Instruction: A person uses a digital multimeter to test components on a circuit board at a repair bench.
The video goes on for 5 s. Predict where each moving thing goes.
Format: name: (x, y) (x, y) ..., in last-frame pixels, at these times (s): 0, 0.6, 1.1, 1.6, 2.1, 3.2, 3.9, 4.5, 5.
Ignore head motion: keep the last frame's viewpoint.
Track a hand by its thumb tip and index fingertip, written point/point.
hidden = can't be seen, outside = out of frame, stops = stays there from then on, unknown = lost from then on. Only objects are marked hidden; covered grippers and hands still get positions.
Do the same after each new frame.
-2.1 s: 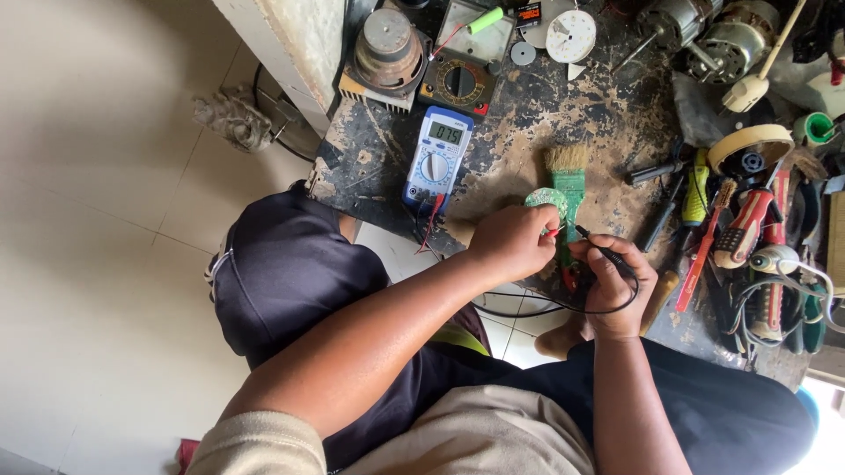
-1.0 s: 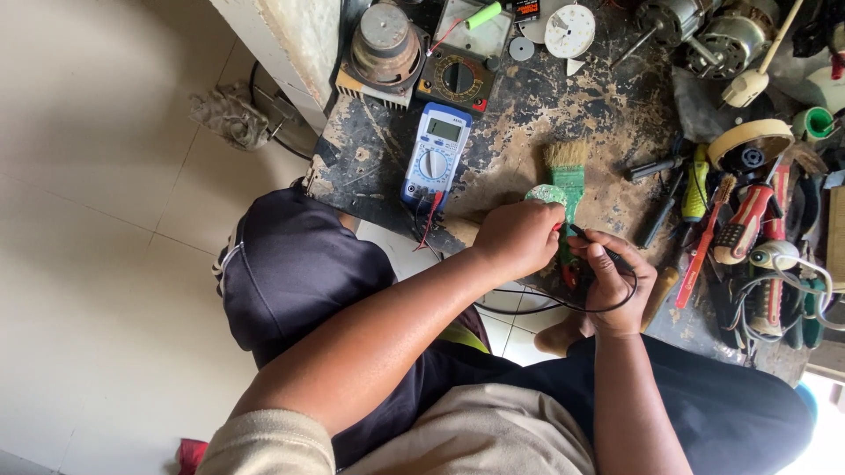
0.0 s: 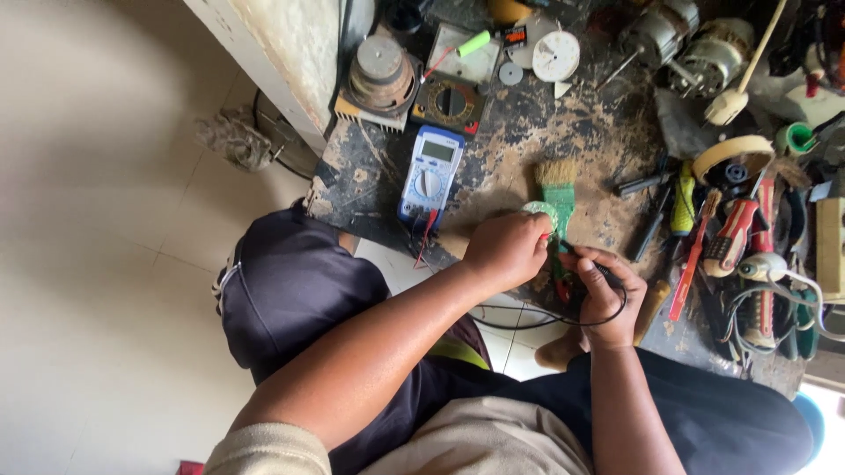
red multimeter probe: (544, 239) (529, 223) (557, 222) hidden hidden (493, 239) (489, 246) stops
black multimeter probe: (585, 261) (585, 258) (580, 256) (594, 264) (593, 263) (595, 268) (611, 264) (554, 223) (595, 260)
green-handled paintbrush: (560, 211) (560, 211) (560, 211) (560, 211) (560, 211) (560, 211) (560, 211) (569, 192) (585, 206)
left hand: (543, 246)/(541, 242) (522, 235)/(523, 231) (547, 241)/(556, 222) (566, 266)/(569, 246) (565, 257)/(576, 244) (500, 243)/(500, 227) (496, 267)/(494, 221) (490, 262)/(493, 221) (489, 261)/(496, 225)
right hand: (578, 258)/(577, 249) (572, 256)/(575, 243) (571, 257)/(576, 244) (570, 255)/(580, 246) (571, 255)/(581, 247) (582, 258)/(588, 246) (591, 252)/(592, 241) (528, 219)/(538, 196) (586, 252)/(584, 234)

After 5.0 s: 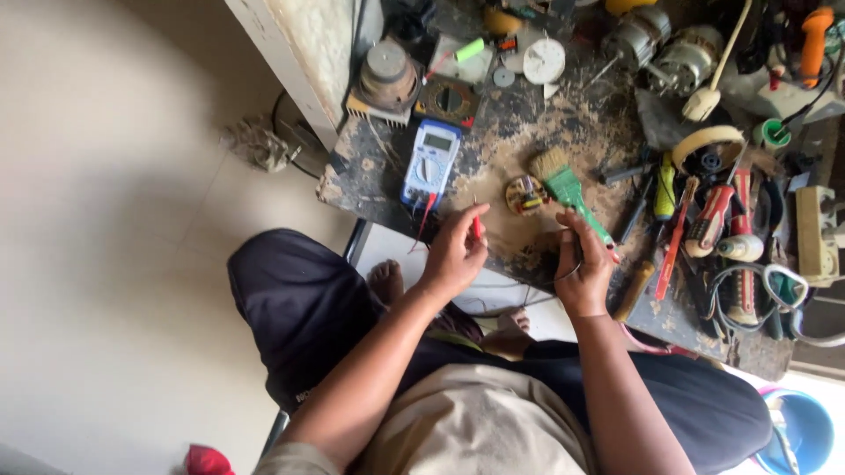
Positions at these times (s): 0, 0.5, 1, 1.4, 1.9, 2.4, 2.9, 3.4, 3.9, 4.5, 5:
red multimeter probe: (477, 226) (490, 210) (505, 189) (512, 188) (508, 189) (495, 202) (496, 228) (492, 221) stops
black multimeter probe: (576, 237) (575, 252) (560, 249) (561, 247) (568, 243) (560, 227) (554, 221) (550, 206) (559, 207) stops
round circuit board: (526, 195) (526, 195) (528, 194) (530, 197) (526, 214) (519, 213) stops
left hand: (481, 243)/(487, 209) (486, 229)/(503, 213) (524, 221)/(519, 198) (520, 214)/(517, 205) (510, 213)/(514, 205) (498, 216)/(508, 206) (493, 228)/(499, 209) (503, 223)/(506, 218) (496, 220)/(505, 216) (499, 221)/(506, 217) (505, 221)/(509, 217)
right hand: (568, 231)/(565, 213) (557, 241)/(555, 231) (549, 245)/(554, 237) (548, 243)/(551, 233) (554, 240)/(558, 234) (536, 223)/(539, 222) (532, 221)/(535, 222) (534, 215)/(537, 217) stops

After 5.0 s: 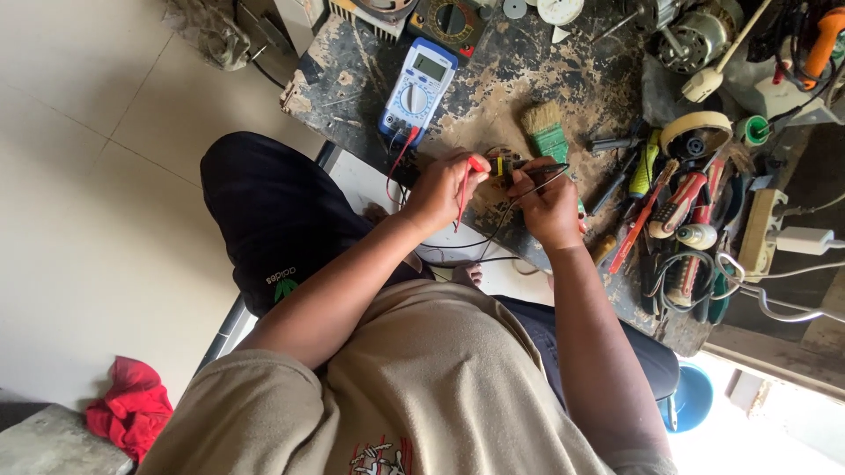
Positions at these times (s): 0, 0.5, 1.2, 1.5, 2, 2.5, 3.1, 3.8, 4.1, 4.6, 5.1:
red multimeter probe: (475, 165) (493, 174) (492, 169) (491, 166) stops
black multimeter probe: (543, 170) (535, 172) (533, 170) (546, 172) (532, 173) (520, 167) (533, 178) (543, 178) (543, 179) (537, 173) (534, 170)

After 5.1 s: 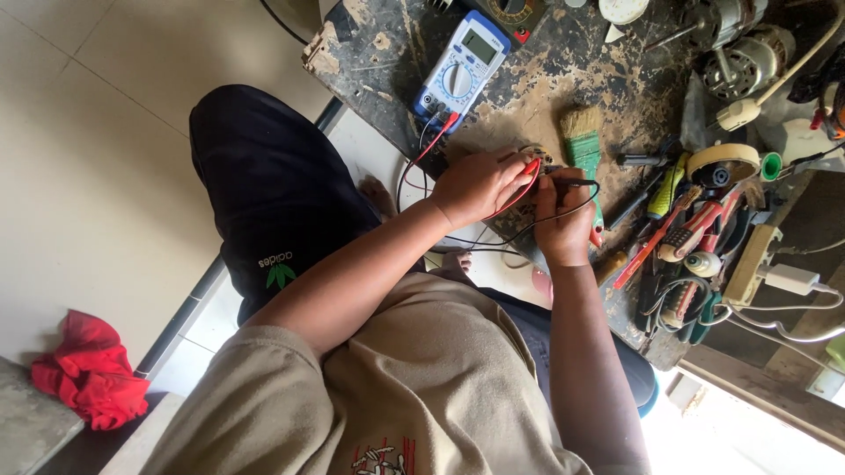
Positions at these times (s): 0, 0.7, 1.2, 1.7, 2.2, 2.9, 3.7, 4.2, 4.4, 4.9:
black multimeter probe: (572, 181) (570, 186) (574, 186) (573, 184) (569, 183) (585, 205) (592, 195) (571, 211) stops
right hand: (550, 179)/(551, 177) (549, 182)/(557, 179) (552, 182)/(560, 179) (548, 180)/(554, 176) (545, 180)/(550, 179) (571, 195)/(569, 191) (582, 184)/(582, 181) (562, 196)/(569, 190) stops

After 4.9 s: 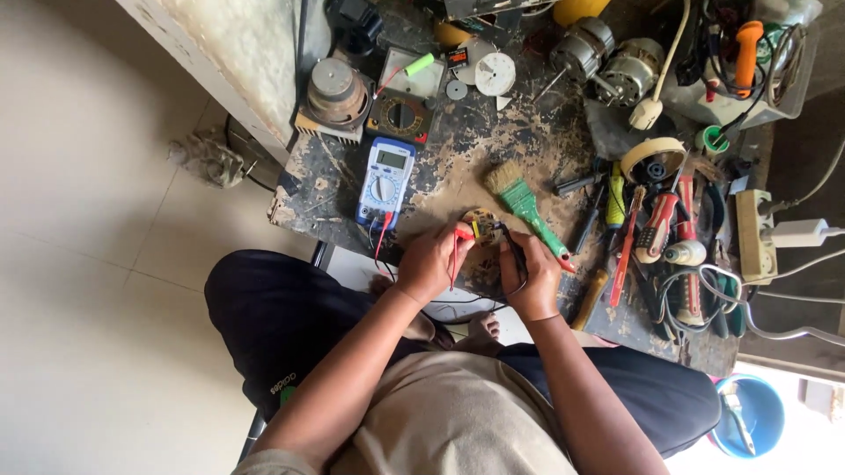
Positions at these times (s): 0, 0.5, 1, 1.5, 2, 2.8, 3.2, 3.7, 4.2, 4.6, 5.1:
red multimeter probe: (463, 234) (465, 234) (466, 233) (466, 235) (465, 235) (479, 226) stops
left hand: (470, 240)/(470, 233) (471, 241)/(471, 234) (472, 241)/(471, 235) (472, 241)/(471, 235) (472, 241)/(470, 233) (486, 225)/(486, 223) stops

